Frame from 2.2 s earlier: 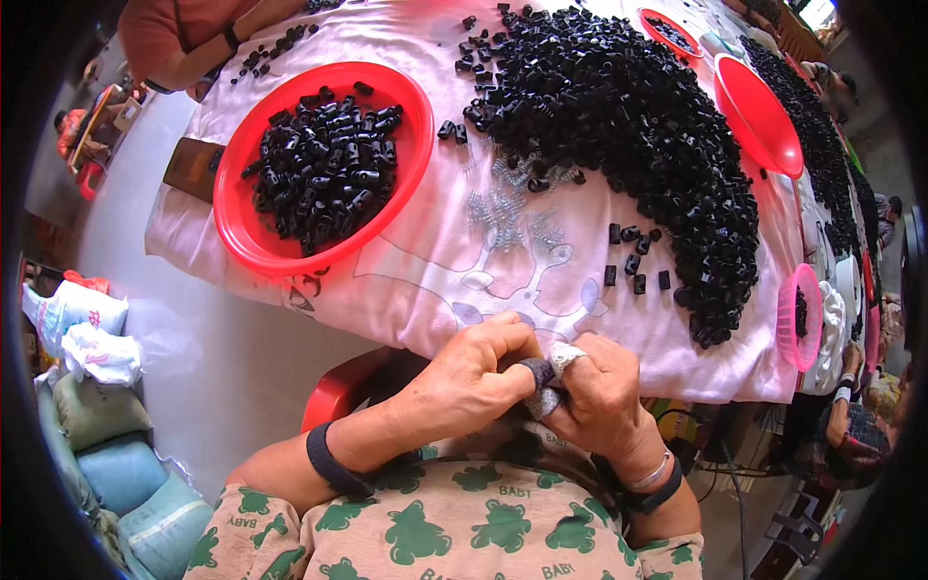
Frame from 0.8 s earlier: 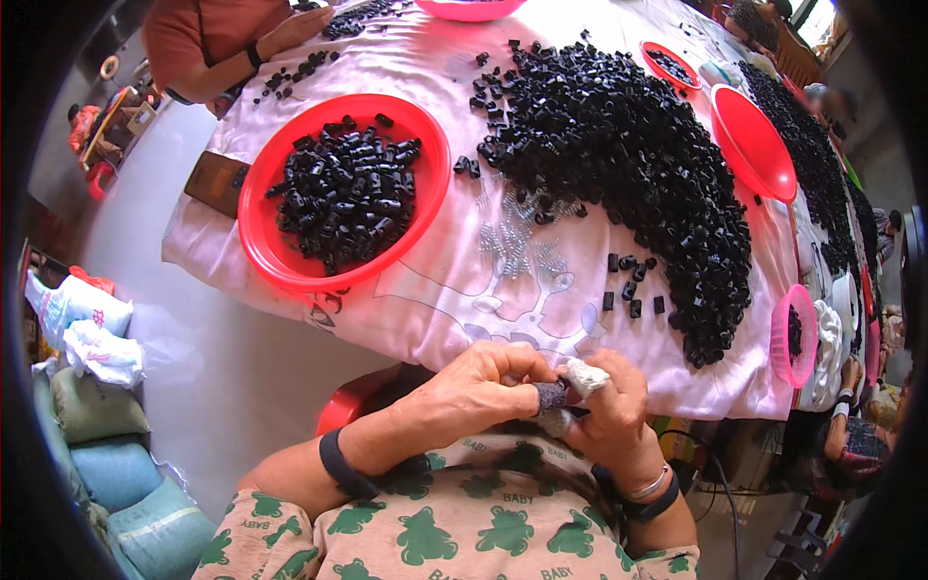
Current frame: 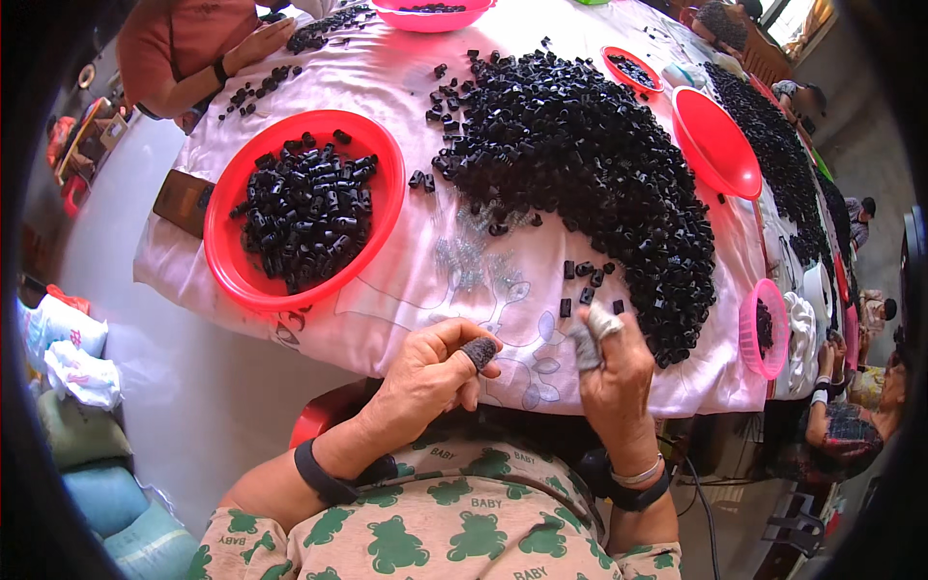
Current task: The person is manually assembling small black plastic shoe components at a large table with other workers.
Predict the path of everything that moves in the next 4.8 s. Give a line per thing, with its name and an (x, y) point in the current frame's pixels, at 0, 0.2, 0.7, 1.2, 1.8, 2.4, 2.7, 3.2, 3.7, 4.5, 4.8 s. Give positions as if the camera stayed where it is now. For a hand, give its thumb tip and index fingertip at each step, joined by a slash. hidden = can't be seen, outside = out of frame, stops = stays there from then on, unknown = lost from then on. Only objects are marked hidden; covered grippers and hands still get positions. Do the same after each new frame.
black plastic barrel housing: (566, 307) (564, 310) (566, 336) (512, 371) (511, 362) (503, 369) (500, 364) (496, 355) (493, 352) (477, 337) (475, 335)
left hand: (484, 343)/(498, 348) (486, 345)/(498, 347) (489, 352)/(502, 353) (500, 367)/(502, 360) (503, 367)/(505, 355) (506, 376)/(507, 353) (496, 369)/(505, 348) (498, 366)/(503, 341) (500, 366)/(503, 339) (479, 343)/(481, 320) (479, 344)/(486, 332)
right hand: (582, 340)/(582, 312) (583, 343)/(575, 302) (558, 353)/(575, 330) (528, 389)/(526, 363) (524, 388)/(527, 360) (521, 391)/(517, 359) (511, 396)/(508, 370) (516, 390)/(512, 361) (515, 398)/(507, 364) (626, 319)/(625, 298) (646, 306)/(635, 279)

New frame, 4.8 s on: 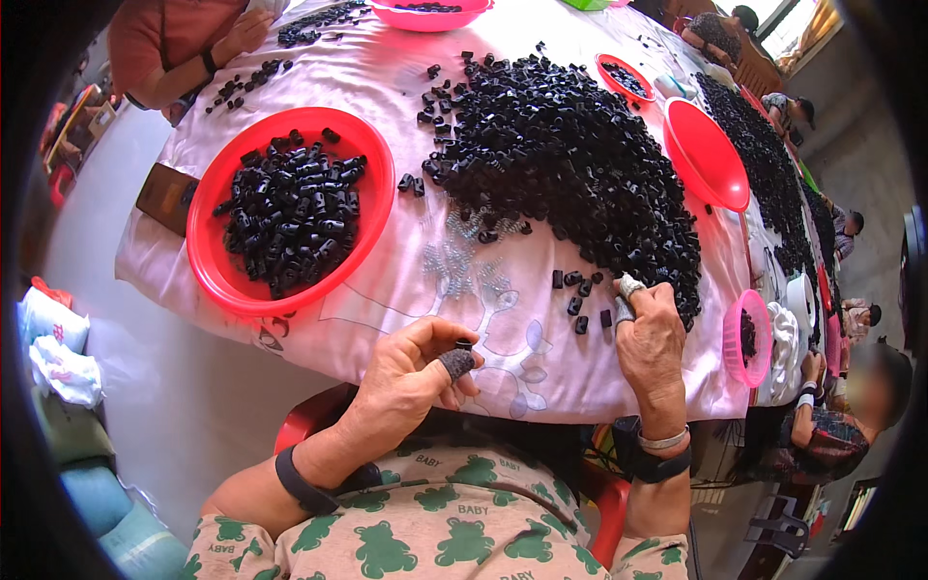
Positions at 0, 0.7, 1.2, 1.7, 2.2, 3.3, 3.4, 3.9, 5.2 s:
black plastic barrel housing: (464, 345) (468, 347) (472, 351) (469, 345) (470, 348) (471, 350) (475, 351) (489, 362) (494, 374)
left hand: (467, 353)/(473, 340) (465, 358)/(480, 346) (474, 360)/(483, 351) (471, 355)/(479, 346) (473, 357)/(481, 346) (462, 358)/(483, 345) (463, 361)/(487, 345) (485, 376)/(497, 361) (486, 386)/(505, 360)
right hand: (632, 315)/(622, 288) (626, 309)/(620, 293) (610, 299)/(609, 287) (606, 297)/(611, 279) (612, 291)/(613, 275) (584, 335)/(572, 309) (578, 336)/(567, 312) (572, 339)/(572, 323) (505, 379)/(496, 355)

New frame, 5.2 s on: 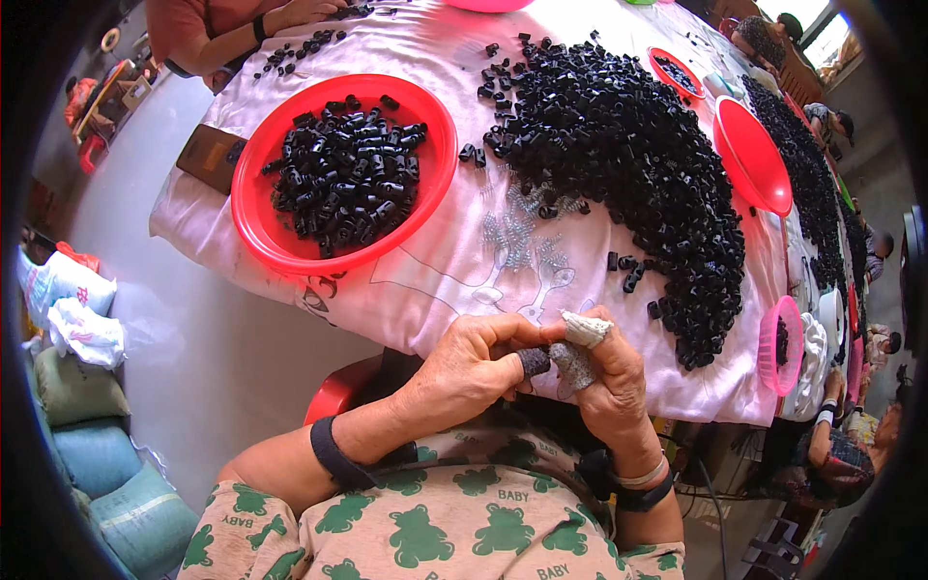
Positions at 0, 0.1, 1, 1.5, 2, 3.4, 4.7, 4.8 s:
black plastic barrel housing: (545, 351) (548, 352) (549, 346) (549, 347) (541, 334) (519, 337) (522, 342) (529, 343)
left hand: (538, 362)/(557, 338) (537, 363)/(556, 341) (546, 352)/(549, 343) (543, 355)/(551, 344) (538, 338)/(545, 330) (517, 338)/(525, 333) (521, 351)/(524, 342) (531, 349)/(531, 340)
right hand: (555, 358)/(550, 331) (555, 360)/(551, 333) (571, 339)/(569, 328) (561, 349)/(566, 330) (568, 367)/(556, 320) (688, 318)/(689, 292) (663, 298)/(656, 260) (656, 296)/(644, 258)

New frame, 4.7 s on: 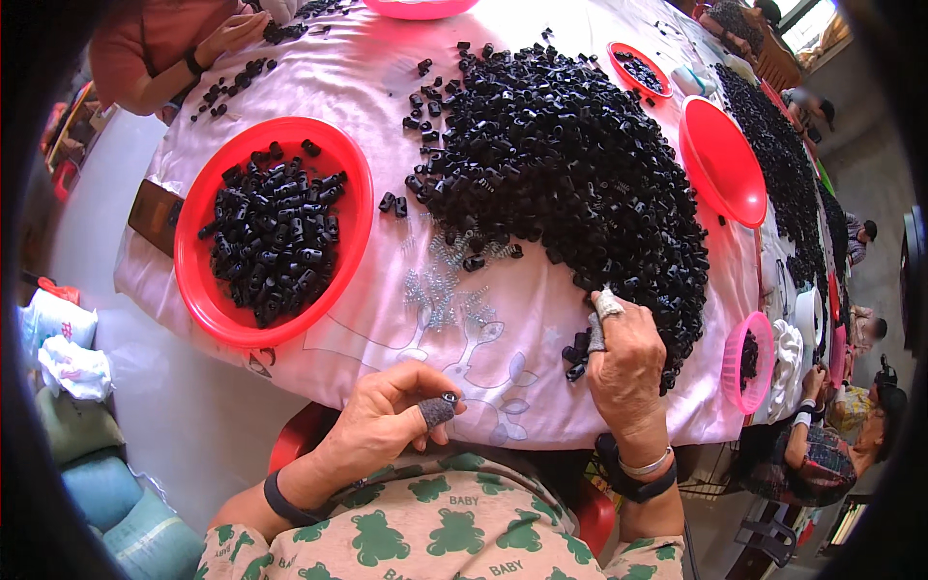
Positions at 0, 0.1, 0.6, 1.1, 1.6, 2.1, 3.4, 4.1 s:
black plastic barrel housing: (450, 399) (455, 401) (463, 385) (461, 386) (461, 386) (464, 385) (478, 394) (472, 393)
left hand: (448, 409)/(453, 396) (455, 410)/(459, 396) (461, 390)/(474, 380) (459, 391)/(472, 382) (460, 392)/(473, 382) (459, 395)/(474, 377) (464, 402)/(480, 385) (464, 399)/(472, 387)
right hand: (608, 338)/(600, 298) (598, 338)/(585, 300) (605, 337)/(587, 306) (618, 333)/(597, 297) (605, 322)/(588, 291) (552, 319)/(561, 311) (497, 399)/(491, 373) (482, 416)/(478, 374)

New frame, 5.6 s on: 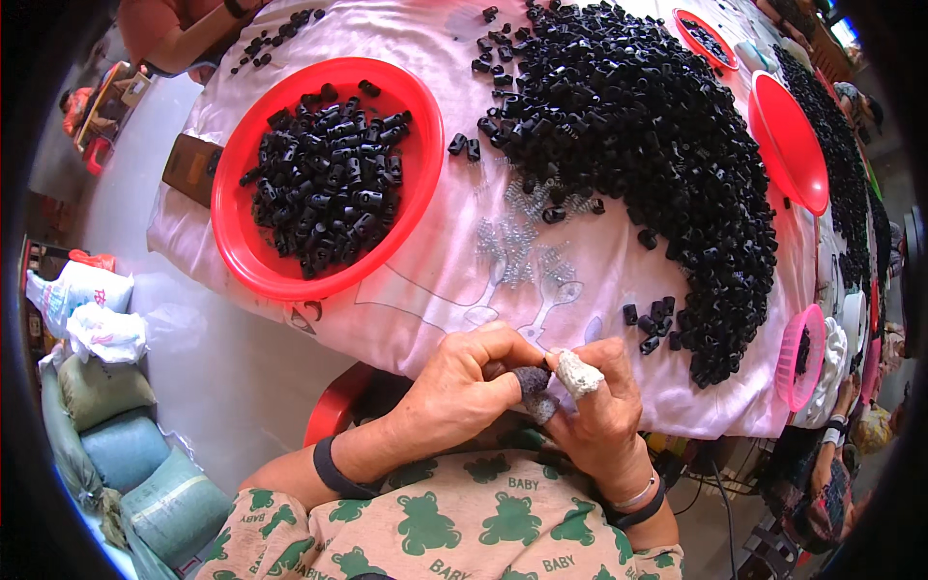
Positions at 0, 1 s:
right hand: (547, 391)/(553, 354) (556, 402)/(560, 373)

